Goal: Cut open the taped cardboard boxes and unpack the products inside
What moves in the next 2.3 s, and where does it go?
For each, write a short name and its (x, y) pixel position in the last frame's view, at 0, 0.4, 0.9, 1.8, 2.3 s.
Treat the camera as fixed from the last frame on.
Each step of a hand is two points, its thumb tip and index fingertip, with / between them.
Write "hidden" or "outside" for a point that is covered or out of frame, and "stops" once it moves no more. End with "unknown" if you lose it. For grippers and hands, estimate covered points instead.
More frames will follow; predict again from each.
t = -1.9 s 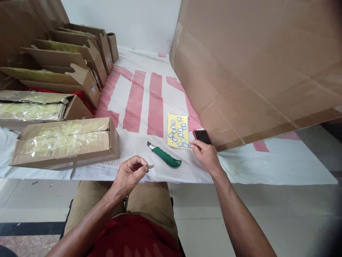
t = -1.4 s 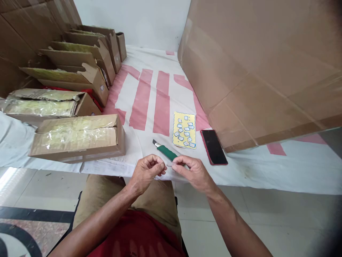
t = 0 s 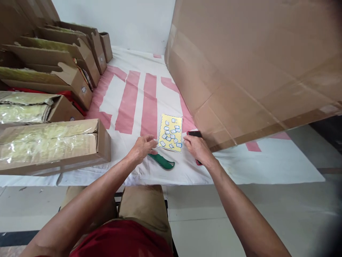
yellow sticker sheet: (171, 133) (170, 134) (168, 134) (169, 136) (157, 146)
left hand: (160, 144)/(157, 140) (164, 141)/(160, 141) (161, 138)/(160, 136) (157, 143)/(161, 135) (132, 162)/(137, 145)
right hand: (185, 141)/(181, 143) (182, 138)/(180, 141) (178, 136)/(179, 139) (178, 129)/(179, 132) (172, 129)/(172, 127)

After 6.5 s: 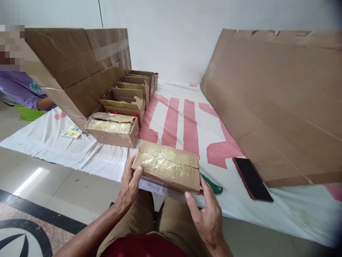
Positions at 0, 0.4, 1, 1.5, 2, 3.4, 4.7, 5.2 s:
green utility knife: (211, 185) (206, 182) (233, 185) (209, 171) (215, 157) (201, 162) (182, 159) (239, 164)
taped cardboard box: (168, 168) (169, 167) (171, 166) (173, 167) (176, 167) (173, 167) stops
slit-open taped cardboard box: (112, 129) (112, 129) (112, 129) (112, 129) (116, 127) (127, 110) stops
left hand: (139, 165)/(137, 154) (142, 164)/(139, 154) (143, 151)/(144, 141) (146, 157)/(149, 146) (126, 136)/(113, 132) (146, 153)/(150, 144) (143, 158)/(146, 145) (142, 157)/(141, 145)
right hand: (189, 190)/(196, 173) (204, 182)/(202, 174) (233, 185)/(226, 187) (209, 175)/(205, 178) (214, 155)/(210, 160) (201, 167)/(196, 165) (187, 163)/(191, 162) (240, 170)/(233, 169)

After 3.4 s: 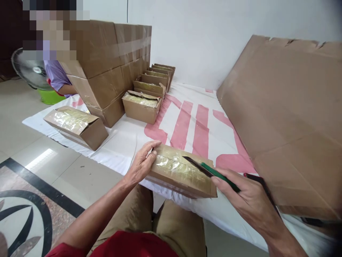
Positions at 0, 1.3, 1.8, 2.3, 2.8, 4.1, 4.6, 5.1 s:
green utility knife: (213, 172) (192, 165) (255, 181) (229, 203) stops
taped cardboard box: (181, 171) (179, 172) (179, 171) (179, 172) (178, 170) (184, 176) (189, 182) (196, 169)
pink and white wet wipes pack: hidden hidden hidden (177, 167) (177, 167) (172, 169) (199, 171) (166, 175)
left hand: (156, 152)/(161, 145) (152, 157)/(157, 145) (152, 156)/(151, 144) (151, 174)/(152, 163) (161, 177)/(167, 178) (148, 174)/(132, 147) (155, 168)/(134, 141) (133, 171)/(125, 141)
right hand: (214, 177)/(208, 174) (198, 170)/(201, 170) (255, 188)/(246, 186) (234, 193)/(226, 184) (187, 184)/(186, 188) (182, 178)/(175, 160) (217, 173)/(206, 150) (188, 187)/(179, 153)

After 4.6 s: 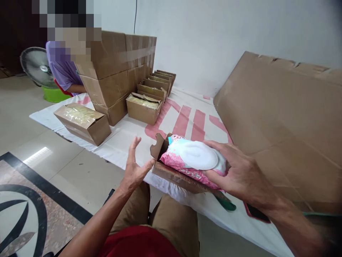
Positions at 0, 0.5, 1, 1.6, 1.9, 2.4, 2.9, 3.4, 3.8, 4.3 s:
taped cardboard box: (184, 175) (192, 163) (192, 163) (192, 163) (192, 163) (192, 163) (192, 163) (189, 162) (143, 130) (133, 124)
pink and white wet wipes pack: (193, 160) (167, 157) (145, 88) (132, 107) (135, 125) (135, 121) (137, 120) (137, 120) hidden hidden
left hand: (156, 159)/(138, 136) (141, 152)/(131, 134) (112, 67)/(121, 77) (117, 102)/(117, 106) (125, 121)/(121, 122) (131, 123)/(120, 120) (136, 134)/(128, 126) (158, 168)/(148, 151) (123, 138)/(110, 131) (134, 135)/(120, 129)
right hand: (208, 162)/(200, 143) (184, 166)/(179, 136) (157, 101)/(173, 68) (146, 114)/(147, 99) (145, 128)/(144, 121) (149, 127)/(148, 125) (240, 166)/(237, 150) (213, 175)/(218, 146) (155, 140)/(172, 117) (144, 139)/(157, 117)

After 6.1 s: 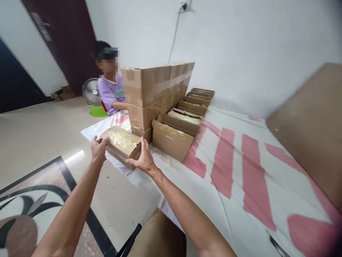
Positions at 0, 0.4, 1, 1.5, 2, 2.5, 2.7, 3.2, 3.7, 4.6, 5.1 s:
green utility knife: (279, 248) (279, 248) outside outside (248, 216) (242, 217) (257, 225) (263, 231) outside outside hidden
taped cardboard box: (122, 145) (200, 201) (249, 237) (246, 236) (241, 234) (239, 234) (243, 236) (244, 236) (239, 233) (239, 229) (250, 240)
left hand: (107, 137)/(96, 135) (170, 190)/(158, 168) (201, 201)/(194, 181) (202, 196)/(200, 178) (199, 196)/(198, 177) (202, 196)/(200, 179) (202, 197)/(199, 178) (202, 198)/(198, 178) (200, 198)/(199, 180) (200, 198)/(200, 181) (205, 219)/(198, 190)
right hand: (124, 163)/(140, 136) (226, 239)/(238, 194) outside outside (245, 214)/(238, 210) (242, 213)/(237, 212) (247, 213)/(246, 217) (238, 210)/(234, 208) (260, 225)/(251, 224) unknown

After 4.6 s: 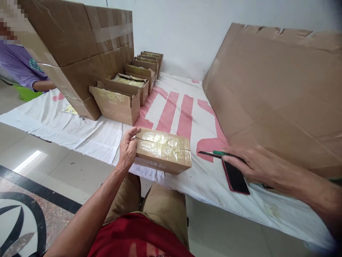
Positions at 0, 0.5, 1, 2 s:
green utility knife: (176, 165) (197, 182) stops
taped cardboard box: (162, 151) (163, 152) (160, 156) (157, 159)
yellow snack box: hidden hidden (160, 150) (179, 127)
left hand: (136, 140)/(136, 129) (135, 150)/(129, 133) (132, 159)/(137, 152) (139, 147)/(126, 119)

